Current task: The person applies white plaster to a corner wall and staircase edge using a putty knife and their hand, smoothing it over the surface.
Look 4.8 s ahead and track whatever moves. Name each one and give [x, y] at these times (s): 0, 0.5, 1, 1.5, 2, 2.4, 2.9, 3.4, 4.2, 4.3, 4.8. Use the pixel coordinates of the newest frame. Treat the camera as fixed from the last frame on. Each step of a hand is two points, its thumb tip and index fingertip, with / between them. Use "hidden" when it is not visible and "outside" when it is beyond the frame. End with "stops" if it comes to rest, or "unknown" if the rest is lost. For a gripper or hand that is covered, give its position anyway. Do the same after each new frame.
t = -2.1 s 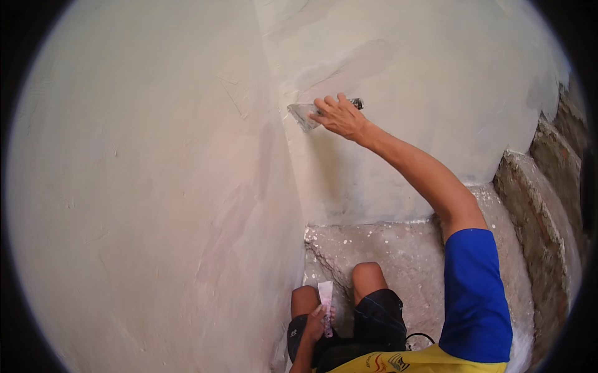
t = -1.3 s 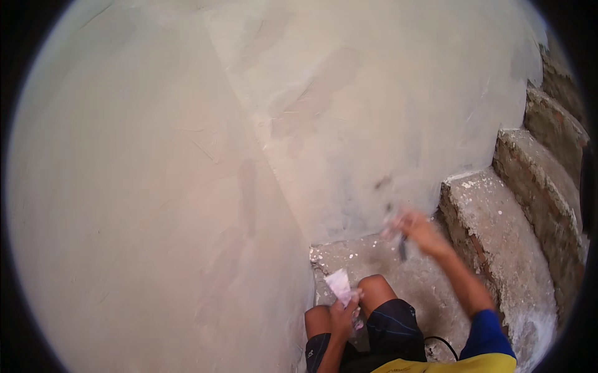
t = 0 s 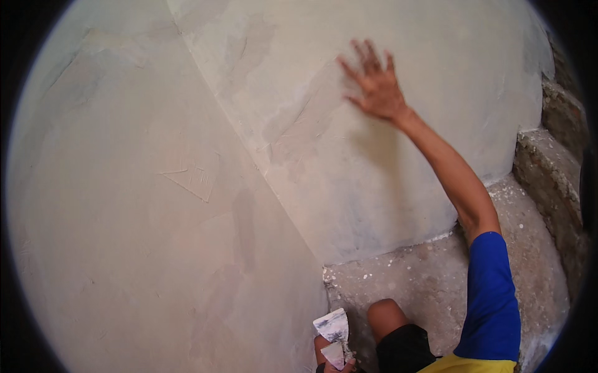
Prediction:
right hand: [342, 94]/[339, 59] [351, 74]/[349, 41] unknown

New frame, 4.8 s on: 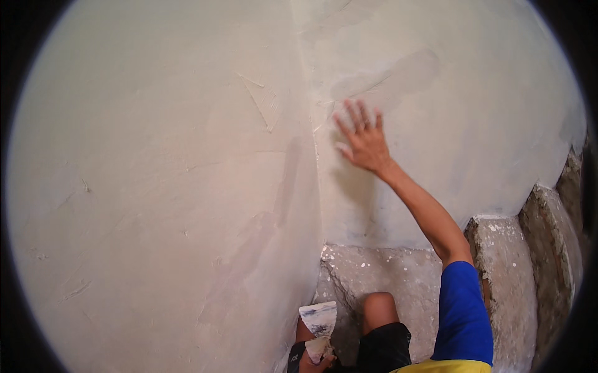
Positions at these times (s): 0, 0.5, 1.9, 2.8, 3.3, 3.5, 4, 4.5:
left hand: [332, 355]/[329, 347] [329, 355]/[327, 346] [329, 356]/[326, 346] [331, 355]/[326, 345] [324, 355]/[320, 349] [322, 353]/[323, 347] [331, 347]/[330, 337] [331, 344]/[330, 335]
right hand: [338, 148]/[336, 115] [347, 119]/[354, 85] [371, 116]/[381, 84] [347, 153]/[342, 124] [369, 136]/[371, 106] [374, 158]/[369, 131] [362, 13]/outside [347, 29]/[357, 1]

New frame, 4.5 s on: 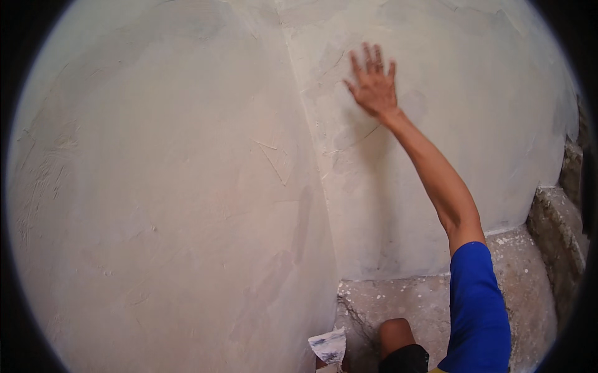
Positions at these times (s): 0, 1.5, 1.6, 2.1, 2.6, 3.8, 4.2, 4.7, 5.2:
wide putty knife with black handle: [331, 352] [333, 359] [333, 357] [336, 361] outside [365, 316] [396, 288] [388, 317] [388, 333]
narrow putty knife with pinkish handle: hidden outside outside outside outside [361, 345] [362, 334] [355, 346] [357, 355]
left hand: [349, 372]/[347, 363] outside/[343, 370] outside/[341, 372] outside outside [373, 345]/[368, 335] [362, 336]/[365, 337] [355, 343]/[359, 346] [357, 356]/[360, 360]
right hand: [340, 86]/[345, 58] [347, 105]/[343, 81] [340, 148]/[327, 128] [320, 242]/[322, 215] [351, 302]/[350, 292] [384, 313]/[365, 321] [397, 298]/[392, 296] [391, 323]/[387, 316] [399, 333]/[388, 326]

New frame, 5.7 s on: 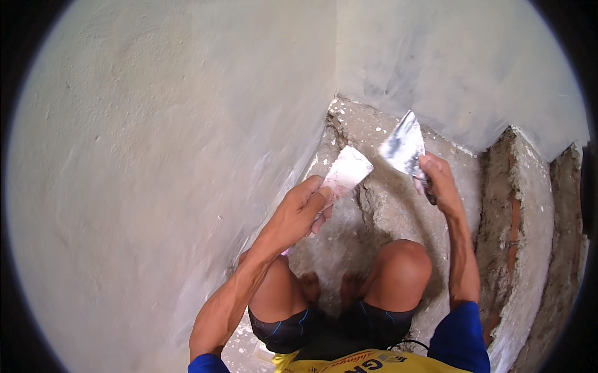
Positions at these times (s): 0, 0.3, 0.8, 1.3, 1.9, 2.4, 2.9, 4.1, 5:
wide putty knife with black handle: [411, 159] [401, 180] [370, 220] [332, 183] [306, 183] [310, 212] [314, 179] [315, 164] [310, 204]
narrow putty knife with pinkish handle: [335, 186] [365, 205] [320, 222] [270, 260] [262, 273] [264, 272] [246, 283] [255, 283] [236, 329]
left hand: [330, 190]/[332, 202] [358, 205]/[357, 214] [298, 248]/[323, 210] [257, 286]/[263, 259] [250, 294]/[258, 266] [250, 294]/[257, 265] [232, 306]/[238, 278] [238, 304]/[245, 277] [226, 345]/[227, 335]
right hand: [420, 160]/[412, 168] [405, 180]/[403, 194] [376, 215]/[376, 227] [337, 189]/[333, 194] [310, 196]/[309, 173] [306, 207]/[307, 195] [317, 172]/[314, 181] [316, 160]/[317, 167] [313, 203]/[306, 208]

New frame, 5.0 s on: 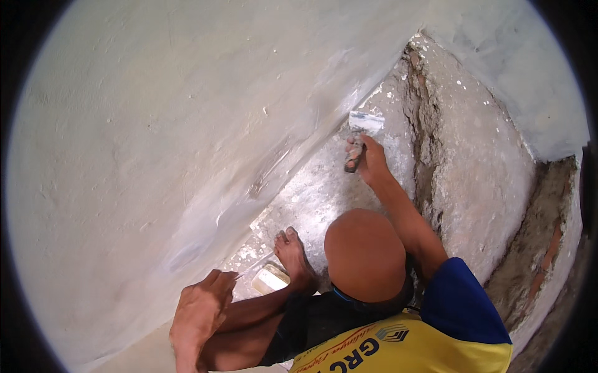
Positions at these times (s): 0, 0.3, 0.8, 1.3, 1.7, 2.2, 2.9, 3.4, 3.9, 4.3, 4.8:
wide putty knife with black handle: [362, 135] [361, 138] [374, 153] [387, 160] [391, 173] [393, 186] [376, 178] [374, 180] [426, 163] [551, 185] [521, 154]
narrow putty knife with pinkish handle: [245, 272] [238, 279] [226, 294] hidden hidden hidden [225, 307] [238, 281] [306, 202] [413, 76] [437, 118]
white rectangular plaster tub: [271, 281] [271, 281] [271, 281] [271, 281] [261, 271] [254, 279] [246, 286] [265, 263] [331, 210] [441, 155] [475, 158]
left hand: [229, 291]/[233, 279] [222, 298]/[225, 289] [217, 298]/[218, 298] [274, 292]/[270, 293] [317, 246]/[309, 240] [296, 250]/[289, 242] [229, 311]/[224, 307] [243, 286]/[236, 281] [300, 212]/[299, 200] [419, 101]/[405, 91] [453, 130]/[443, 123]
right hand: [365, 135]/[356, 138] [358, 137]/[348, 144] [376, 154]/[366, 158] [385, 161]/[374, 163] [390, 178]/[380, 180] [392, 192]/[385, 192] [375, 192]/[369, 195] [378, 189]/[370, 193] [433, 180]/[422, 168] [555, 201]/[546, 186] [529, 176]/[533, 155]

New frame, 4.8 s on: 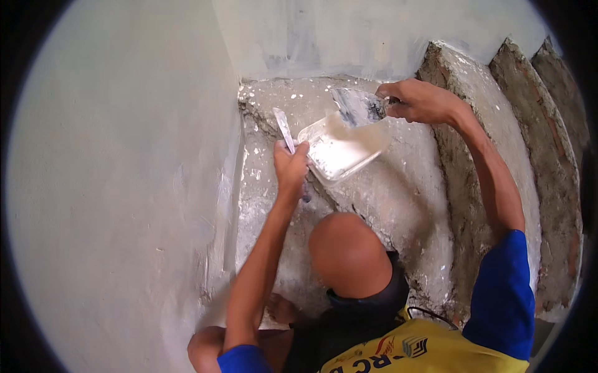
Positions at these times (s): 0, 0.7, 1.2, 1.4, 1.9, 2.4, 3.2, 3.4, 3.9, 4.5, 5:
wide putty knife with black handle: [369, 106] [402, 119] [390, 119] [371, 111] [373, 116] [374, 122] [377, 154] [380, 161] [379, 157] [385, 160] [408, 136]
narrow putty knife with pinkish handle: [291, 147] [344, 162] [331, 125] [336, 124] [327, 131] [332, 133] [338, 159] [333, 158] [344, 158] [345, 159] [334, 145]
white rectangular plaster tub: [343, 145] [369, 135] [374, 135] [377, 135] [376, 139] [379, 134] [384, 147] [385, 152] [393, 155] [399, 154] [391, 145]
left hand: [308, 144]/[299, 145] [356, 161]/[356, 162] [342, 128]/[337, 120] [345, 131]/[342, 123] [345, 129]/[341, 122] [342, 135]/[337, 128] [351, 163]/[345, 154] [345, 162]/[341, 155] [356, 163]/[350, 153] [361, 161]/[356, 153] [355, 146]/[353, 141]
right hand: [389, 115]/[382, 95] [406, 124]/[408, 126] [404, 111]/[406, 110] [381, 101]/[386, 102] [363, 124]/[368, 124] [382, 115]/[386, 113] [396, 155]/[403, 155] [396, 150]/[402, 149] [391, 144]/[394, 142] [402, 148]/[399, 139] [435, 128]/[433, 122]

